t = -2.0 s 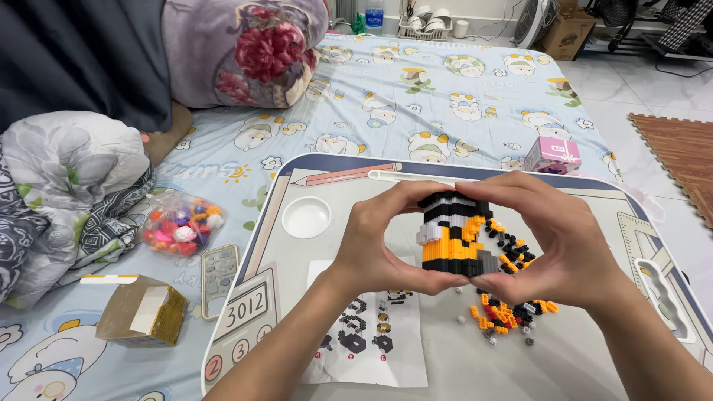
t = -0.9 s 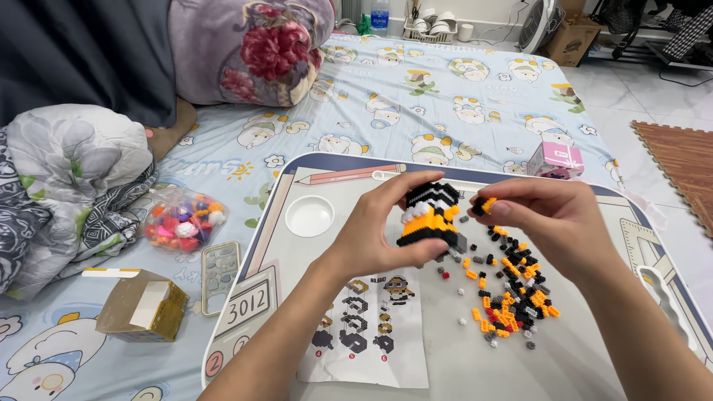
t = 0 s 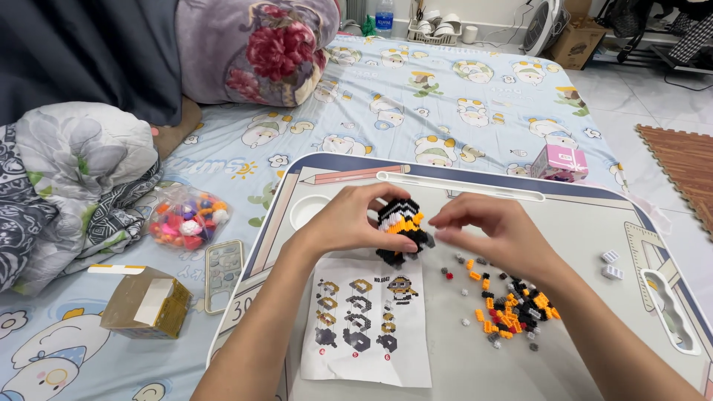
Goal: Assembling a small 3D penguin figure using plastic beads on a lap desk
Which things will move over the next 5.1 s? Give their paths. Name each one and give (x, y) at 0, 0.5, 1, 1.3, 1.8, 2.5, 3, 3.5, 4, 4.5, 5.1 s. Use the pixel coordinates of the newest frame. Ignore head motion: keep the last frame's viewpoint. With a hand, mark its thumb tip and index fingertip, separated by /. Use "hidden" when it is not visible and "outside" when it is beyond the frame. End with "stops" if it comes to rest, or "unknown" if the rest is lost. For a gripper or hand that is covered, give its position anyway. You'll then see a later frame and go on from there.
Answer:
black, white and orange bead figure: (401, 228) (413, 215) (426, 208) (443, 207) (445, 209) (453, 211) (469, 216) (470, 222) (471, 217) (475, 220) (467, 219)
left hand: (415, 249)/(412, 195) (426, 253)/(419, 183) (435, 247)/(421, 177) (452, 253)/(436, 171) (451, 246)/(443, 164) (460, 251)/(449, 171) (466, 263)/(461, 169) (461, 262)/(455, 180) (462, 261)/(448, 178) (459, 263)/(462, 174) (462, 258)/(456, 176)
right hand: (437, 238)/(429, 224) (441, 244)/(436, 231) (455, 239)/(454, 207) (465, 244)/(467, 213) (467, 244)/(474, 225) (467, 256)/(473, 170) (477, 257)/(480, 229) (481, 268)/(494, 222) (496, 269)/(512, 199) (494, 265)/(545, 225) (490, 266)/(524, 218)

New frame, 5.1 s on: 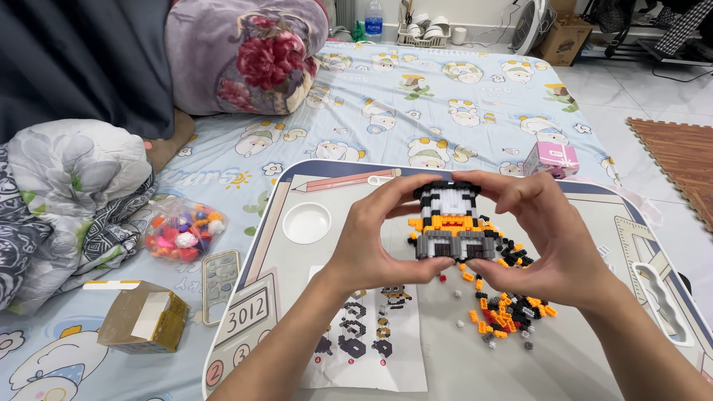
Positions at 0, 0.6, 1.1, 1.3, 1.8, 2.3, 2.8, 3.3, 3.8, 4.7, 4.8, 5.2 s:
black, white and orange bead figure: (450, 222) (445, 219) (442, 213) (433, 209) (441, 219) (444, 223) (454, 216) (464, 216) (460, 223) (458, 231) stops
left hand: (447, 261)/(438, 180) (440, 259)/(427, 178) (442, 254)/(426, 173) (446, 250)/(427, 172) (452, 258)/(445, 178) (452, 266)/(442, 183) (464, 254)/(461, 232) (463, 255)/(460, 230) (456, 255)/(451, 177) (454, 272)/(451, 190) (456, 274)/(450, 192) (455, 266)/(450, 191)
right hand: (475, 268)/(505, 218) (477, 265)/(492, 229) (475, 247)/(487, 231) (465, 265)/(467, 207) (467, 261)/(469, 178) (469, 264)/(465, 221) (470, 252)/(469, 213) (479, 263)/(486, 180) (476, 260)/(469, 204) (464, 271)/(464, 225) (462, 274)/(467, 228) (462, 267)/(467, 223)

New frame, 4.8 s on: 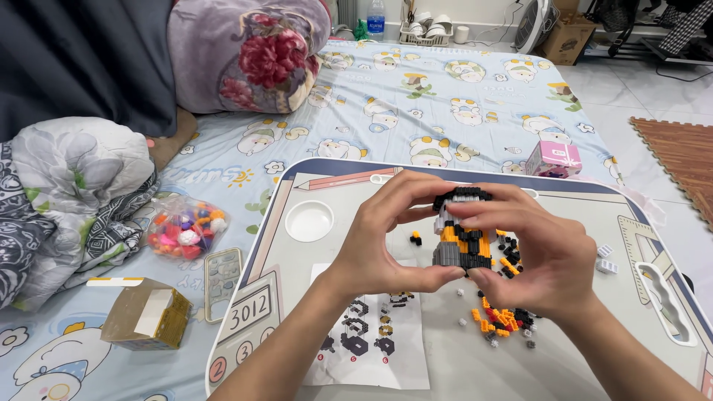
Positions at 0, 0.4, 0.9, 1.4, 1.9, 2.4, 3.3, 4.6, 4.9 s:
black, white and orange bead figure: (462, 231) (462, 228) (464, 225) (461, 227) (464, 239) (463, 235) (464, 231) (457, 231) (443, 218)
left hand: (459, 273)/(453, 190) (457, 264)/(453, 189) (464, 268)/(457, 178) (457, 266)/(456, 181) (460, 282)/(454, 192) (463, 278)/(461, 187) (475, 294)/(456, 186) (475, 284)/(454, 194) (443, 190)/(420, 190)
right hand: (464, 273)/(470, 226) (464, 265)/(470, 222) (471, 268)/(477, 195) (471, 280)/(484, 169) (467, 283)/(465, 184) (486, 273)/(473, 185) (477, 269)/(470, 185) (464, 275)/(493, 222) (471, 200)/(446, 178)

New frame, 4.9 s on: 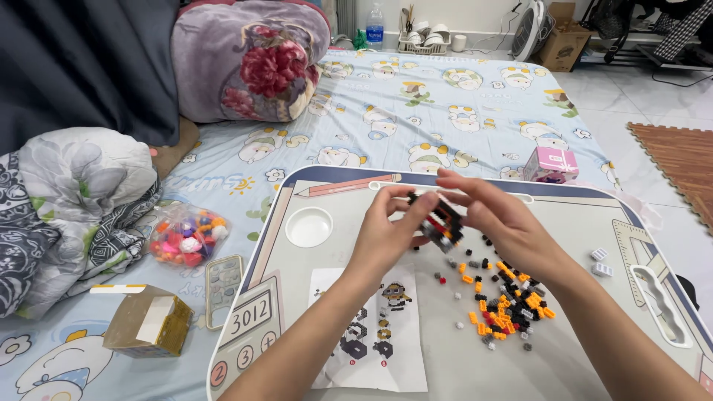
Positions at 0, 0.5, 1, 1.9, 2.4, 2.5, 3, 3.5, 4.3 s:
black, white and orange bead figure: (437, 219) (418, 204) (419, 206) (427, 208) (428, 212) (430, 213) (434, 212) stops
small black and orange bead piece: (416, 246) (416, 246) (404, 243) (456, 226) (461, 213) stops
left hand: (436, 193)/(415, 193) (417, 213)/(400, 188) (408, 248)/(418, 235) (429, 210)/(433, 199) (435, 221)/(438, 202) (444, 223)/(439, 206) (449, 214)/(440, 208) (448, 209)/(443, 208) (440, 214)/(440, 212)
right hand: (463, 202)/(440, 181) (425, 219)/(418, 188) (426, 228)/(422, 181) (461, 221)/(452, 214) (454, 213)/(450, 207) (452, 218)/(448, 212) (456, 215)/(448, 210) (457, 212)/(454, 209) (455, 218)/(446, 202)

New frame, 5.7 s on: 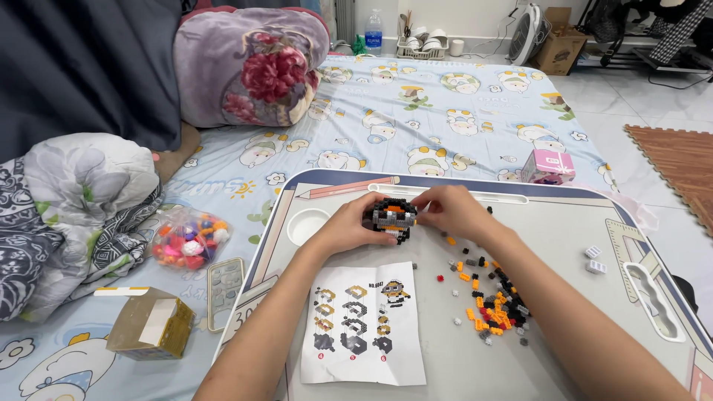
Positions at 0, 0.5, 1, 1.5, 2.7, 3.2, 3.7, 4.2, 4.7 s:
right hand: (421, 220)/(416, 208) (392, 182)/(377, 179) (350, 154)/(355, 155) (398, 215)/(394, 197) (391, 180)/(387, 182) (341, 177)/(349, 187) (337, 180)/(348, 194) (340, 166)/(353, 179) (377, 180)/(372, 184)

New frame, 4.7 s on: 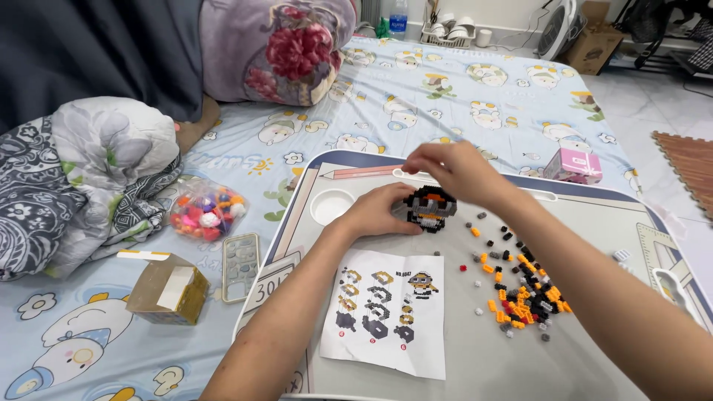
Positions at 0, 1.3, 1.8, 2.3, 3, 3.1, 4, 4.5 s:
small gray bead: hidden hidden hidden hidden (490, 235) (485, 231) (464, 241) (478, 243)
left hand: (419, 233)/(416, 203) (472, 244)/(483, 244) (464, 252)/(458, 250) (471, 248)/(480, 251) (486, 243)/(490, 234) (478, 245)/(484, 234) (460, 248)/(467, 236) (479, 251)/(482, 239)
right hand: (411, 163)/(404, 167) (491, 257)/(495, 254) (520, 246)/(516, 243) (519, 246)/(509, 237) (509, 238)/(504, 237) (514, 261)/(506, 260) (490, 258)/(488, 247) (493, 245)/(485, 238)

